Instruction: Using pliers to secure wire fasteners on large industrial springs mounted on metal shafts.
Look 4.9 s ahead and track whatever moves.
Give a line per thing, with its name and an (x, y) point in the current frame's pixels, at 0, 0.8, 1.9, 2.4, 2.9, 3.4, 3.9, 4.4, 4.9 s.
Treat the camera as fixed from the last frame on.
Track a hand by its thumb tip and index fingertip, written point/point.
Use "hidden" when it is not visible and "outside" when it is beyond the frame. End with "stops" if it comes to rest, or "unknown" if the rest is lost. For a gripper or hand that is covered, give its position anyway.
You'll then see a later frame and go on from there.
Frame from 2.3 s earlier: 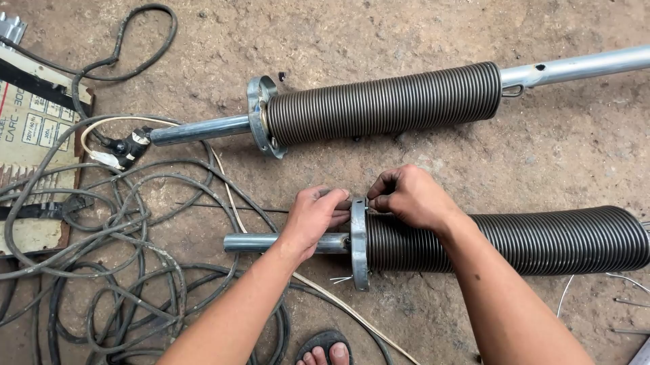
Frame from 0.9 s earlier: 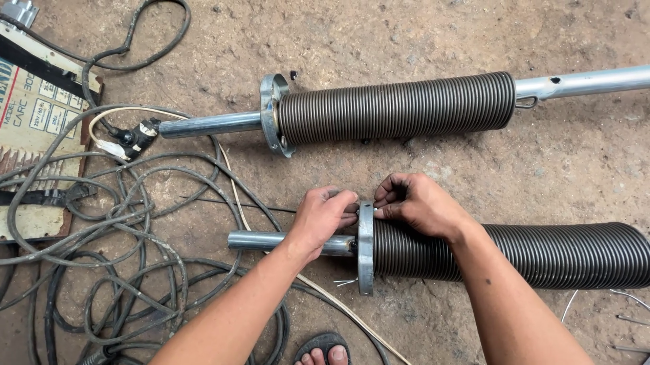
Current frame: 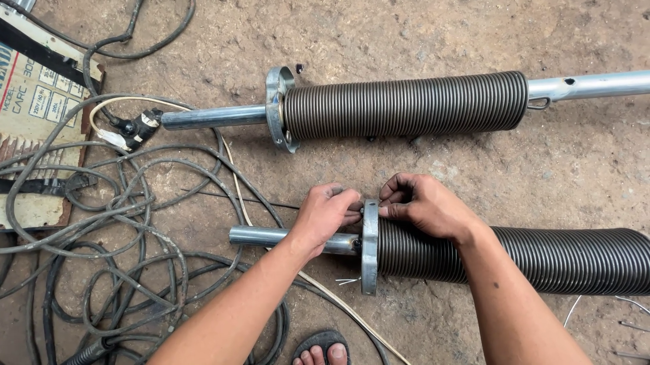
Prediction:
small metal bolt: (363, 209) (379, 209) stops
left hand: (358, 196)/(357, 203) (355, 198)/(358, 201) (360, 210)/(357, 196) stops
right hand: (383, 218)/(382, 203) (382, 216)/(382, 214) (384, 212)/(385, 217) (383, 216)/(385, 217) (385, 215)/(386, 219) (387, 214)/(386, 221) (386, 218)/(385, 213) stops

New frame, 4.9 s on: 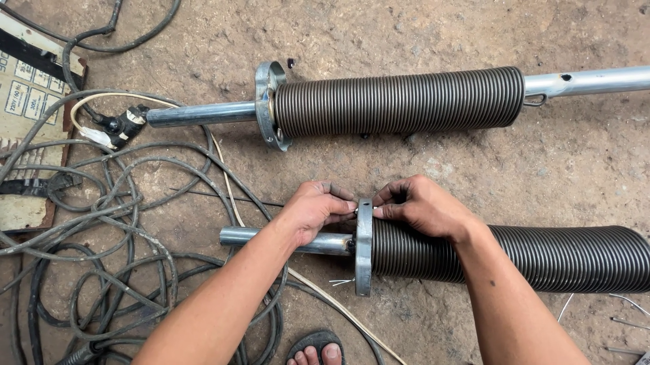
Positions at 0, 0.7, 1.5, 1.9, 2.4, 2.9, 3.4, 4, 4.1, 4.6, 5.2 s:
small metal bolt: (373, 210) (355, 209) (357, 213) (355, 213) (355, 214) (356, 211) (354, 212) (355, 210) (356, 209) (371, 210) (370, 209)
left hand: (354, 206)/(349, 195) (352, 206)/(348, 194) (353, 210)/(351, 197) (352, 210)/(348, 198) (352, 212)/(349, 199) (350, 209)/(352, 199) (347, 208)/(353, 200) (345, 210)/(354, 202) (346, 208)/(356, 202) (366, 204)/(359, 204) (377, 221)/(353, 207)
right hand: (378, 218)/(375, 213) (373, 207)/(374, 215) (370, 209)/(376, 220) (375, 219)/(378, 224) (373, 208)/(379, 220) (375, 211)/(380, 224) (392, 216)/(379, 205) (410, 213)/(384, 200) (405, 216)/(383, 206) (406, 215)/(383, 207) (392, 218)/(388, 220)

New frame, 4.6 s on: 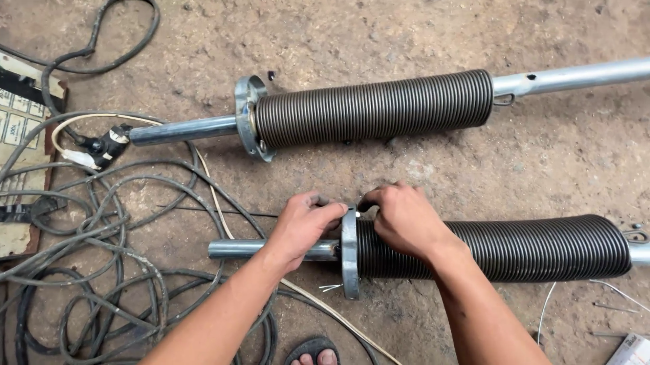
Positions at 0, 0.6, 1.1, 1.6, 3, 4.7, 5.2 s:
coil spring on flanged metal shaft: (494, 249) (487, 251) (489, 254) (492, 254) (502, 259) (554, 320) (554, 320)
small metal bolt: (356, 213) (357, 212) (363, 220) (364, 219) (373, 219) (384, 242) (384, 242)
left hand: (350, 208)/(344, 208) (363, 223)/(339, 210) (361, 223)/(335, 208) (362, 220)/(336, 205) (370, 227)/(346, 209) unknown
right hand: (391, 215)/(368, 209) (378, 219)/(374, 221) (372, 222)/(370, 220) (363, 222)/(362, 224) (371, 222)/(377, 233) unknown

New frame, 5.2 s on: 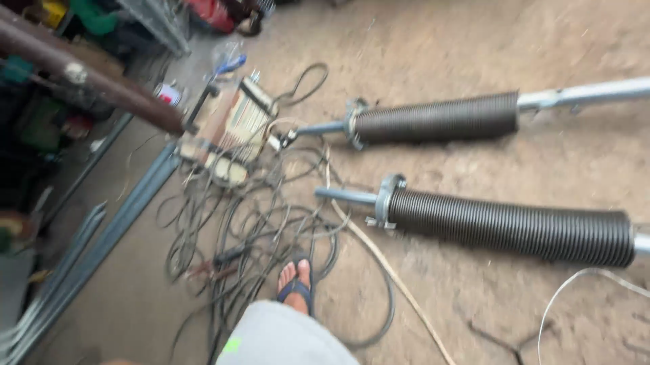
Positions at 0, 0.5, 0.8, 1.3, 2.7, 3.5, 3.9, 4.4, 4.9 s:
blue-handled pliers: hidden hidden outside (495, 330) stops
coil spring on flanged metal shaft: (508, 227) (508, 227) (508, 227) (503, 208) (476, 207) (492, 203) (487, 206) (490, 204) (484, 203)
left hand: (310, 352)/(308, 349) (345, 202)/(340, 204) (381, 195)/(383, 203) (385, 216)/(381, 224) (372, 206)/(369, 211) (378, 215)/(382, 211) (378, 216)/(382, 207) (384, 213)/(391, 206) (382, 215)/(383, 211)

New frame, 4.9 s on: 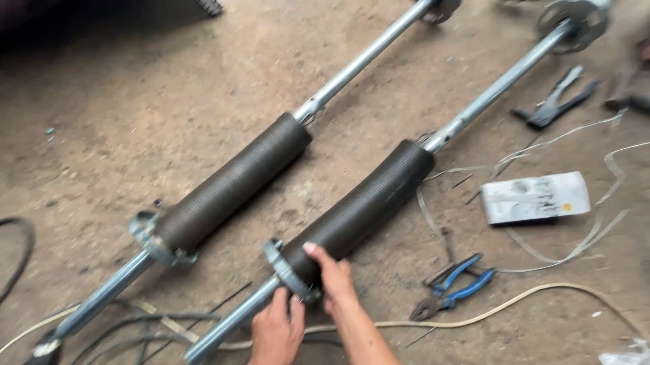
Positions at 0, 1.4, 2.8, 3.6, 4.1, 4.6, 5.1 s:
left hand: (294, 300)/(290, 294) (296, 317)/(301, 317) (280, 306)/(284, 301) (279, 297)/(277, 296) (281, 295)/(281, 294) stops
right hand: (312, 248)/(312, 252) (330, 310)/(326, 295) (320, 292)/(306, 299) (311, 285)/(309, 296) (317, 306)/(309, 294) (321, 249)/(323, 251) (314, 254)/(315, 255)

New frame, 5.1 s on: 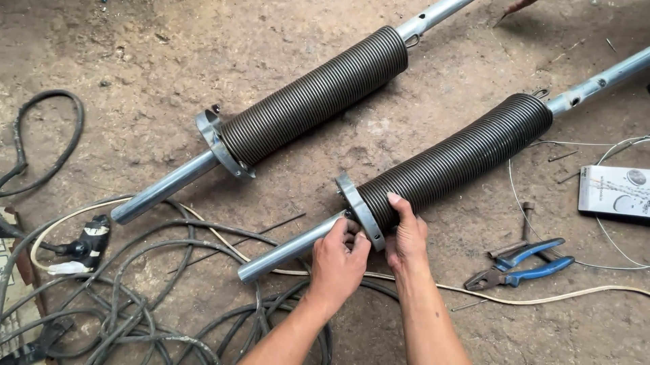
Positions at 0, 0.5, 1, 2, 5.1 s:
blue-handled pliers: (518, 267) (511, 277) (497, 308) (359, 297) (435, 314)
coil spring on flanged metal shaft: (457, 162) (467, 164) (468, 166) (429, 162) (433, 155)
left hand: (360, 239)/(358, 238) (365, 245)/(365, 242) (361, 248)/(360, 243) (319, 211)/(325, 201) (365, 247)/(363, 240)
right hand: (394, 201)/(388, 202) (530, 298)/(523, 256) (520, 336)/(512, 313) (350, 345)/(344, 328) (438, 333)/(430, 321)

